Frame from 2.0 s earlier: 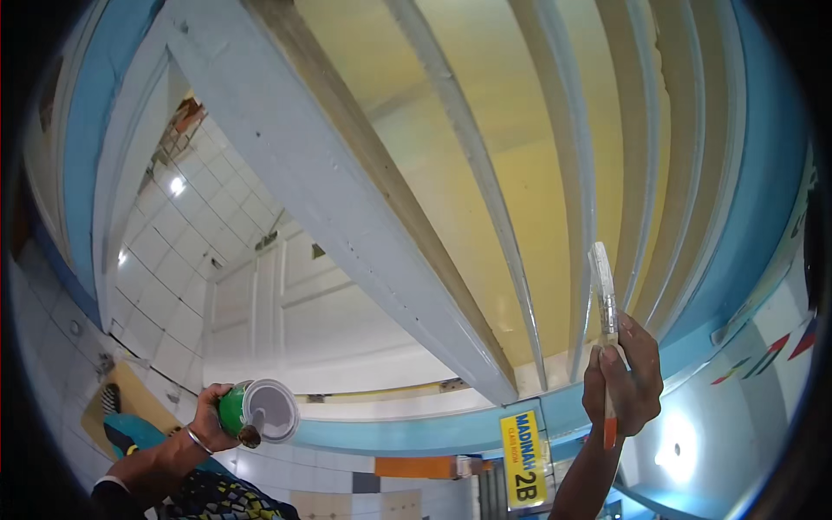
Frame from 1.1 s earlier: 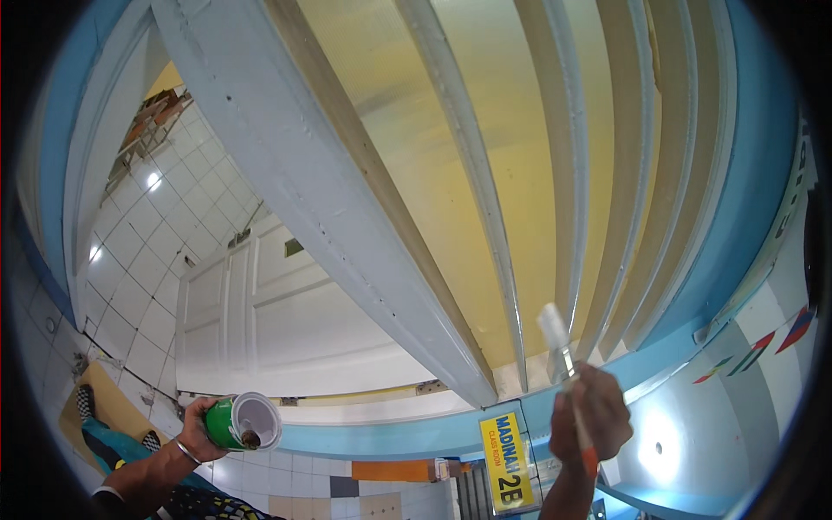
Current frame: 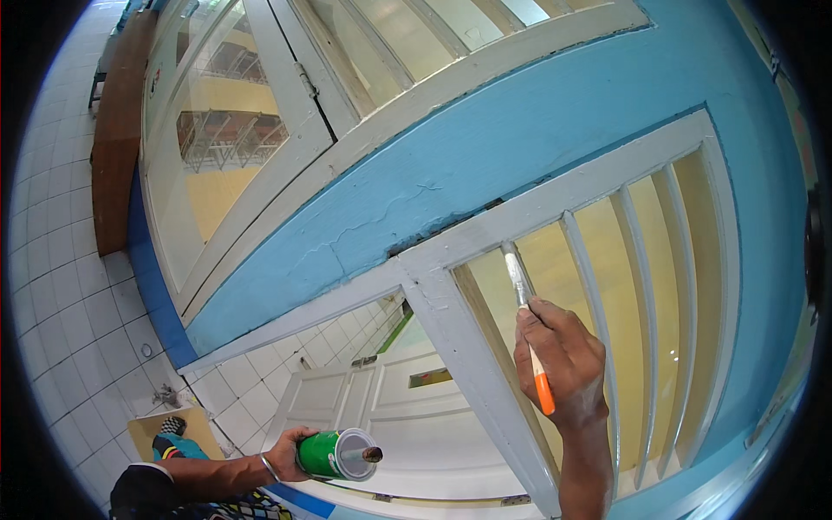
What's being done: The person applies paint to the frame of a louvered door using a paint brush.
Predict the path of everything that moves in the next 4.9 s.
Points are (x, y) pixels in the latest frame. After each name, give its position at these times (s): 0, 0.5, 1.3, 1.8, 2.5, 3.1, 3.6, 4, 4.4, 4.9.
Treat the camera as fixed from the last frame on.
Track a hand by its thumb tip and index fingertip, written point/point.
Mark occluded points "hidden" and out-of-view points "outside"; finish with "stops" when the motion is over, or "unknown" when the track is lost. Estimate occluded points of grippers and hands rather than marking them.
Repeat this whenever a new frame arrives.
paint brush with orange-tipped handle: (528, 325) (531, 313) (536, 319) (532, 418) (385, 445) (423, 454) (412, 470) (495, 464) (536, 347) (549, 362)
green paint can with stirring stick: (335, 455) (327, 452) (327, 450) (326, 441) (329, 438) (330, 437) (330, 431) (326, 428) (332, 436) (332, 444)
left hand: (313, 432)/(338, 439) (305, 429)/(331, 438) (304, 425)/(330, 435) (303, 413)/(328, 426) (310, 407)/(333, 421) (308, 408)/(331, 420) (306, 400)/(331, 413) (302, 399)/(327, 410) (307, 410)/(332, 419) (307, 420)/(336, 426)
right hand: (528, 329)/(528, 317) (536, 326)/(534, 311) (536, 328)/(535, 310) (528, 427)/(538, 410) (373, 447)/(377, 439) (422, 452)/(421, 447) (402, 475)/(408, 469) (482, 477)/(500, 468) (532, 351)/(535, 339) (547, 370)/(544, 349)

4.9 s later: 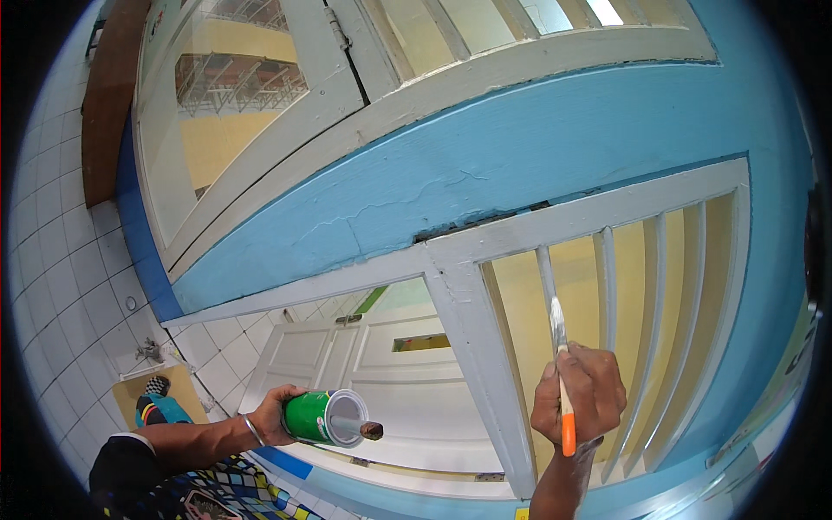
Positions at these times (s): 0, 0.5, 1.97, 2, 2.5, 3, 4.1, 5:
paint brush with orange-tipped handle: (563, 367) (557, 343) (557, 337) (557, 338) (560, 378) (556, 407) (592, 376) (584, 371)
left hand: (301, 392)/(329, 398) (302, 392)/(329, 397) (303, 394)/(330, 398) (302, 394)/(330, 398) (307, 398)/(334, 403) (312, 402)/(338, 408) (314, 404)/(340, 410) (309, 400)/(334, 408)
right hand: (558, 372)/(563, 355) (557, 345)/(557, 329) (560, 341)/(557, 329) (560, 343)/(557, 333) (560, 382)/(558, 377) (557, 413)/(555, 408) (590, 377)/(595, 365) (582, 375)/(587, 364)

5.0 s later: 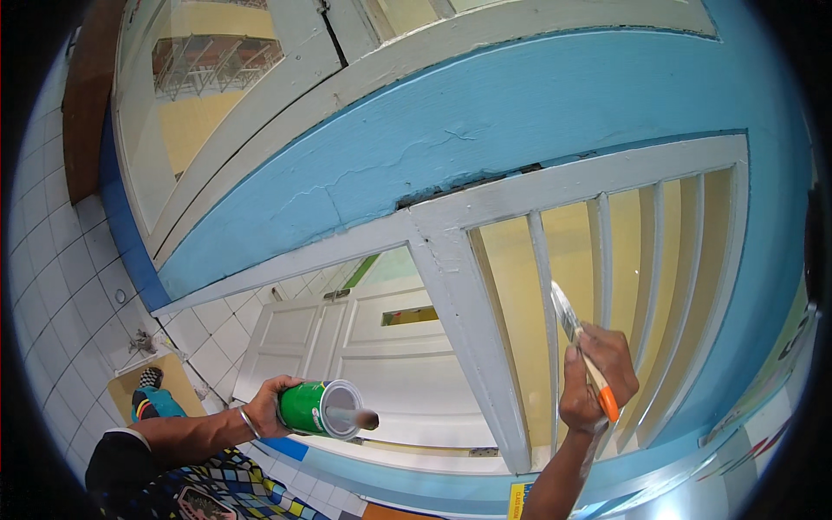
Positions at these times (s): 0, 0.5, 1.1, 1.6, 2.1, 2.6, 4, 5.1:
paint brush with orange-tipped handle: (581, 347) (592, 386) (544, 377) (496, 333) (508, 401) (556, 398) (494, 369) (427, 434)
green paint can with stirring stick: (320, 408) (322, 411) (305, 400) (250, 355) (230, 343) (227, 345) (233, 354) (281, 380)
left hand: (296, 382)/(323, 388) (299, 382)/(323, 390) (283, 373)/(307, 384) (229, 331)/(258, 351) (209, 321)/(248, 337) (203, 322)/(243, 339) (211, 329)/(249, 345) (263, 346)/(297, 365)
right hand: (578, 351)/(585, 339) (593, 393)/(599, 382) (537, 377)/(555, 377) (480, 333)/(505, 335) (497, 406)/(514, 407) (542, 401)/(558, 407) (473, 365)/(495, 370) (417, 436)/(426, 421)

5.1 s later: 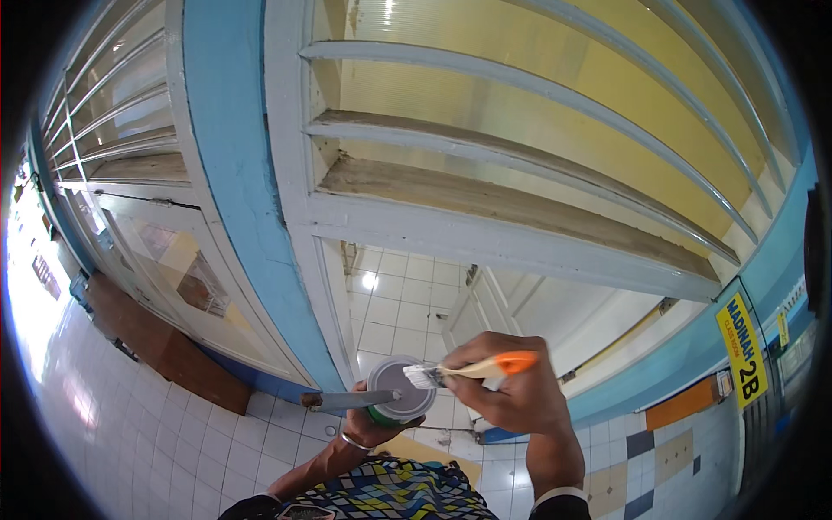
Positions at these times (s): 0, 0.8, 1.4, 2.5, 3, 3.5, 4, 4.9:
paint brush with orange-tipped handle: (468, 370) (499, 374) (577, 376) (521, 271) (520, 264) (481, 256) (572, 269) (605, 190)
green paint can with stirring stick: (398, 393) (447, 399) (456, 388) (354, 387) (356, 387) (350, 388) (354, 387) (377, 392)
left hand: (362, 379)/(404, 372) (416, 382)/(452, 381) (430, 369)/(468, 370) (333, 384)/(366, 374) (332, 383)/(367, 376) (325, 385)/(362, 376) (325, 386)/(367, 371) (340, 384)/(377, 374)
right hand: (457, 380)/(456, 359) (490, 383)/(492, 371) (581, 375)/(586, 372) (503, 275)/(519, 284) (496, 266)/(518, 278) (458, 254)/(479, 270) (558, 268)/(571, 278) (613, 193)/(645, 184)

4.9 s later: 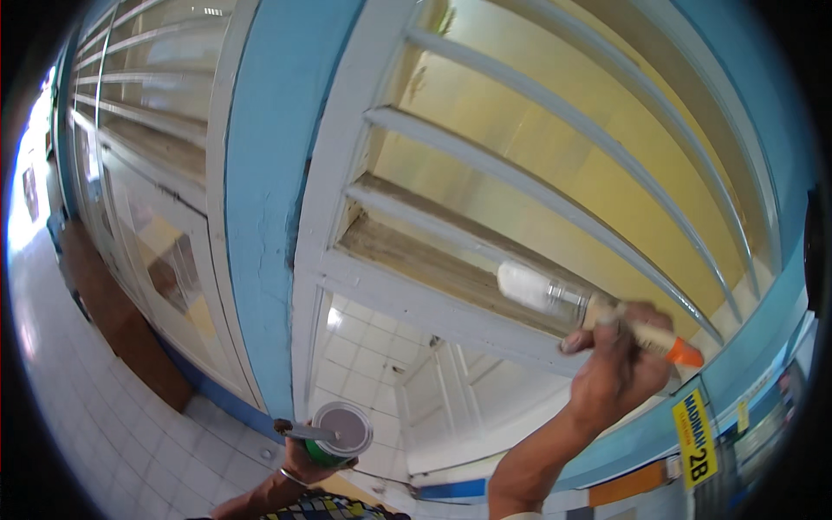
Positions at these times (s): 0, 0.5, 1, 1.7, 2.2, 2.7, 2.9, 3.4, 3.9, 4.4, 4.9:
paint brush with orange-tipped handle: (595, 311) (555, 259) (586, 285) (632, 316) (618, 305) (632, 313) (637, 316) (582, 282) (640, 322) (670, 338) (660, 429)
green paint can with stirring stick: (337, 434) (365, 443) (360, 441) (369, 441) (371, 441) (366, 440) (369, 440) (366, 442) (374, 443) (392, 447) (421, 451)
left hand: (301, 420)/(339, 418) (335, 427)/(367, 428) (320, 426)/(359, 427) (332, 422)/(367, 426) (336, 423)/(370, 426) (331, 423)/(364, 424) (336, 421)/(368, 424) (334, 425)/(366, 427) (343, 425)/(375, 427) (364, 428)/(394, 430) (395, 432)/(424, 436)
right hand: (602, 316)/(629, 308) (540, 272)/(565, 251) (573, 297)/(596, 277) (619, 325)/(638, 311) (593, 311)/(614, 296) (621, 323)/(640, 309) (625, 320)/(645, 307) (565, 291)/(590, 272) (634, 332)/(650, 320) (664, 347)/(678, 339) (660, 431)/(676, 424)

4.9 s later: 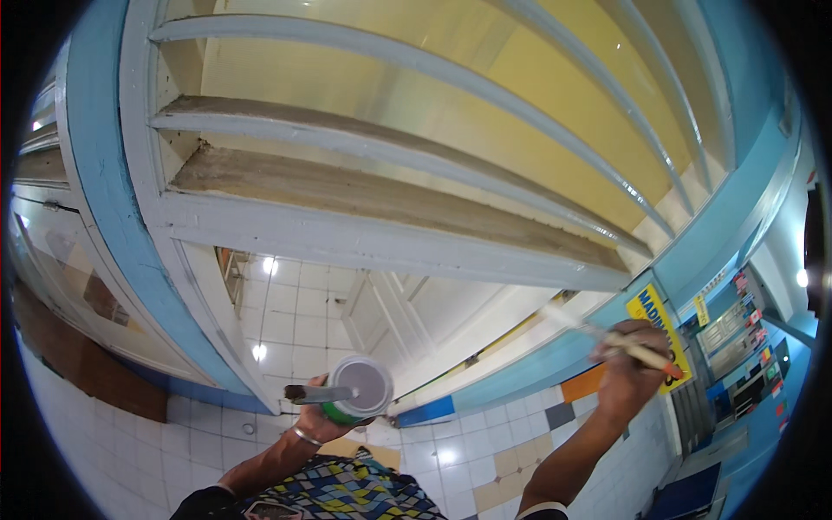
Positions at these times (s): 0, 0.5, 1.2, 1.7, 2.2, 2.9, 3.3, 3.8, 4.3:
paint brush with orange-tipped handle: (614, 342) (453, 384) (507, 382) (566, 373) (635, 301) (640, 297) (637, 291) stops
green paint can with stirring stick: (356, 391) (410, 404) (429, 403) (422, 391) (390, 369) (390, 367) (387, 368) (392, 367) (368, 364)
left hand: (322, 377)/(354, 373) (380, 384)/(410, 386) (405, 386)/(435, 389) (405, 372)/(437, 378) (386, 363)/(412, 363) (375, 360)/(409, 358) (374, 362)/(406, 356) (378, 359)/(409, 355) (355, 360)/(390, 356)
right hand: (615, 345)/(634, 335) (439, 394)/(452, 385) (497, 378)/(507, 380) (572, 370)/(572, 371) (639, 301)/(637, 300) (640, 292)/(640, 292) stops

